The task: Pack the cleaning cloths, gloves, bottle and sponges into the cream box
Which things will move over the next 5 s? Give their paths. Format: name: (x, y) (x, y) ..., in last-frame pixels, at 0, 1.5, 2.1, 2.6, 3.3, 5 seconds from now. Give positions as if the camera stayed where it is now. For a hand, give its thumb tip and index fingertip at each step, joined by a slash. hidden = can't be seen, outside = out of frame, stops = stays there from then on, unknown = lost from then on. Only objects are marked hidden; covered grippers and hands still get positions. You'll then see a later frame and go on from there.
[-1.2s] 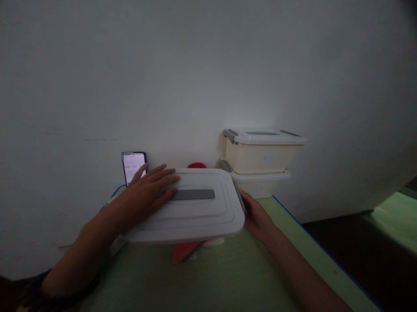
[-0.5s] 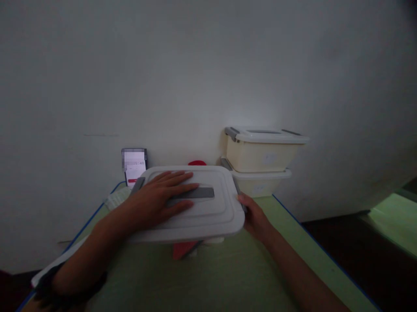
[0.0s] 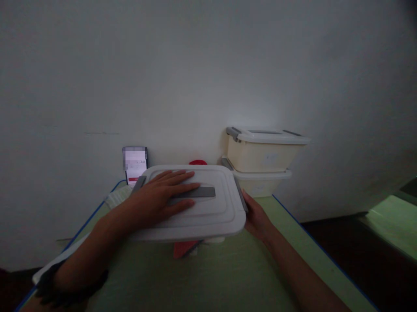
cream storage box with white lid: (184, 205) (184, 206) (185, 206) (184, 205) (186, 206) (195, 203)
left hand: (190, 202)/(200, 186) (196, 200)/(184, 189) (198, 197)/(185, 191) (200, 197)/(182, 192) (201, 198)/(184, 192) (150, 177)/(157, 189)
right hand: (238, 190)/(228, 190) (237, 192)/(228, 201) (237, 192)/(226, 199) (237, 192)/(228, 202) (232, 195)/(227, 200) (238, 189)/(226, 194)

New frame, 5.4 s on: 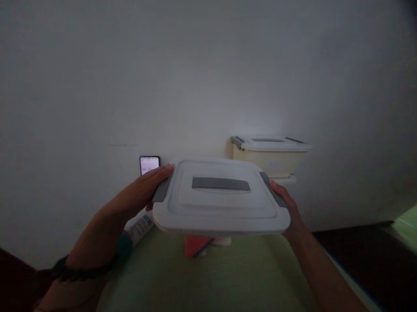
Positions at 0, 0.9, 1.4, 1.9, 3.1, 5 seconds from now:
cream storage box with white lid: (220, 198) (271, 227) (272, 235) (272, 235) (272, 235) (259, 189)
cream storage box with white lid: (270, 155) (270, 155) (270, 155) (269, 148) (313, 143) (269, 125)
cream storage box with white lid: (281, 179) (281, 179) (264, 180) (269, 175) (314, 210) (261, 163)
right hand: (267, 183)/(254, 192) (316, 197)/(304, 194) (295, 166)/(288, 164) (287, 161)/(283, 155) outside/(380, 167) (288, 166)/(288, 163)

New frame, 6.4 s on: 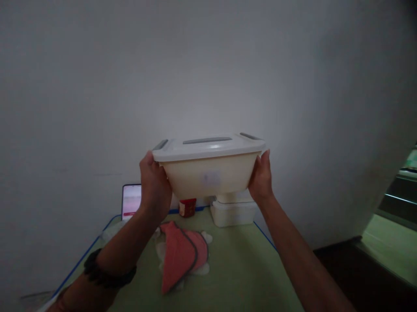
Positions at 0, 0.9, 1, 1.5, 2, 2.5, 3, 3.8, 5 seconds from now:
cream storage box with white lid: (210, 166) (189, 203) (189, 207) (182, 225) (184, 228) (183, 229) stops
left hand: (155, 150)/(174, 142) (135, 189)/(142, 177) (136, 204)/(143, 183) (144, 211)/(145, 197) (149, 223)/(156, 215) (150, 220)/(151, 208) (149, 218)/(154, 210) (147, 219)/(152, 217) (155, 204)/(157, 199)
right hand: (270, 148)/(242, 141) (224, 179)/(224, 201) (222, 183)/(226, 207) (209, 209)/(226, 225) (203, 214)/(208, 211) (174, 220)/(179, 215) (175, 220)/(179, 215) (174, 222)/(171, 217) (175, 222)/(174, 218)

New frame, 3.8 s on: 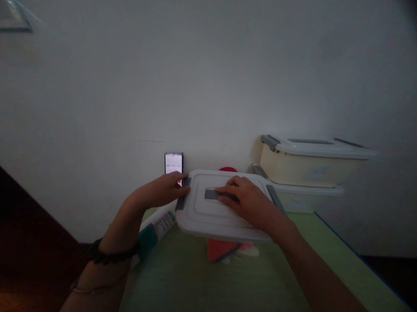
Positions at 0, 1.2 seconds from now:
left hand: (190, 188)/(194, 187) (197, 174)/(197, 169)

